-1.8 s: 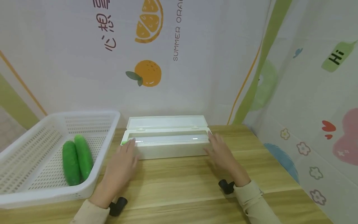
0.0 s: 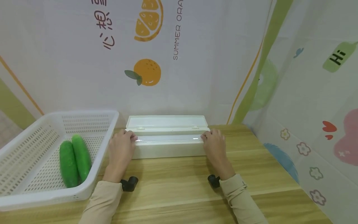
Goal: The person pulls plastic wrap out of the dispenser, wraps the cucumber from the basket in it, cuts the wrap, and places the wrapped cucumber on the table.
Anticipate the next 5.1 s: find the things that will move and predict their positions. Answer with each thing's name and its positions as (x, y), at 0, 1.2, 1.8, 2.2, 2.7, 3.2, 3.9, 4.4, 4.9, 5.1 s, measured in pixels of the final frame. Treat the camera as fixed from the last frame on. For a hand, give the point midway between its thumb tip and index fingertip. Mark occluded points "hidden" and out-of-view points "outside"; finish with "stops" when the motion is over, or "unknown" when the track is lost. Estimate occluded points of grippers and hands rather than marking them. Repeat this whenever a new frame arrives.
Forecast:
clear plastic wrap: (168, 139) (169, 136) (169, 136) (168, 136) (169, 135) (168, 134) (169, 132) (169, 129) (170, 127) (171, 126)
left hand: (133, 138) (130, 133) (128, 135) (124, 133) (124, 129) (122, 128) (120, 123) (119, 118) (118, 114) (117, 113)
right hand: (200, 137) (204, 134) (204, 134) (205, 133) (206, 129) (207, 127) (209, 124) (213, 121) (216, 117) (217, 116)

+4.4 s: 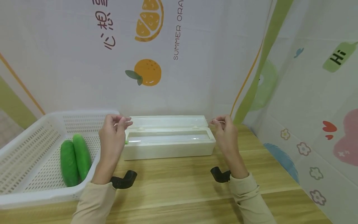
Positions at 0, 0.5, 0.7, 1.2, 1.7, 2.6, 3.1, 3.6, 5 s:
clear plastic wrap: (169, 129) (170, 127) (171, 126) (171, 123) (172, 122) (173, 125) (172, 131) (170, 154) (168, 185)
left hand: (120, 118) (119, 114) (118, 113) (115, 109) (112, 106) (107, 108) (99, 123) (95, 155) (123, 221)
right hand: (213, 121) (216, 117) (217, 116) (222, 112) (228, 110) (236, 111) (242, 121) (239, 153) (207, 205)

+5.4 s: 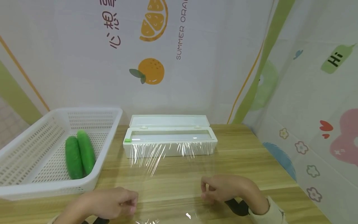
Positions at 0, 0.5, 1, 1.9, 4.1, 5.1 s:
dark green cucumber: (73, 158) (73, 158) (73, 158) (73, 158) (74, 151) (84, 130)
left hand: (130, 214) (129, 218) (125, 203) (90, 157) (76, 158) (81, 135)
right hand: (201, 197) (205, 204) (181, 203) (87, 192) (89, 194) (101, 179)

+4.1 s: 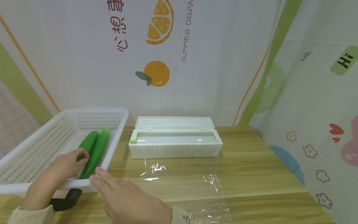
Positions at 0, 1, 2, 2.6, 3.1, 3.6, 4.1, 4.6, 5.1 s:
clear plastic wrap: (179, 184) (179, 184) (179, 184) (179, 184) (179, 184) (179, 184) (179, 184) (179, 184) (176, 177)
dark green cucumber: (83, 151) (94, 129) (157, 153) (175, 179) (175, 188) (176, 193) stops
left hand: (84, 157) (88, 135) (122, 159) (149, 176) (151, 190) (148, 195) stops
right hand: (95, 193) (108, 178) (185, 147) (199, 181) (198, 192) (197, 196) (197, 195) (194, 206) (197, 223)

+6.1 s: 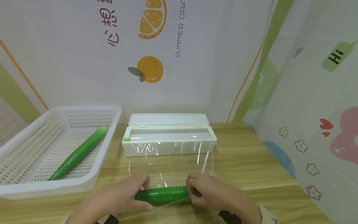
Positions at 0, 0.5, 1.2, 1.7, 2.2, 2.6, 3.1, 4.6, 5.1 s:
left hand: (146, 201) (143, 198) (146, 188) (145, 185) (140, 191) (143, 187) (143, 188) (149, 201) unknown
right hand: (190, 197) (189, 192) (203, 195) (205, 184) (202, 182) (201, 181) (201, 180) (194, 193) (194, 191)

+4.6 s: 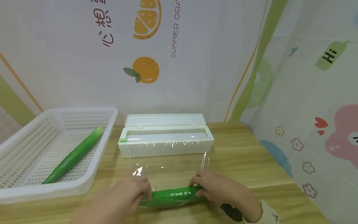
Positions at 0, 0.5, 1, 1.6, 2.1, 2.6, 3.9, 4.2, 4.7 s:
clear plastic wrap: (168, 170) (167, 170) (167, 170) (168, 168) (168, 165) (168, 163) (167, 159) stops
dark green cucumber: (169, 197) (168, 197) (169, 195) (171, 191) (170, 185) (169, 183) (167, 175) (166, 172) (165, 169)
right hand: (191, 193) (190, 191) (190, 190) (191, 183) (190, 171) (192, 178) (188, 173) (188, 170) (187, 170)

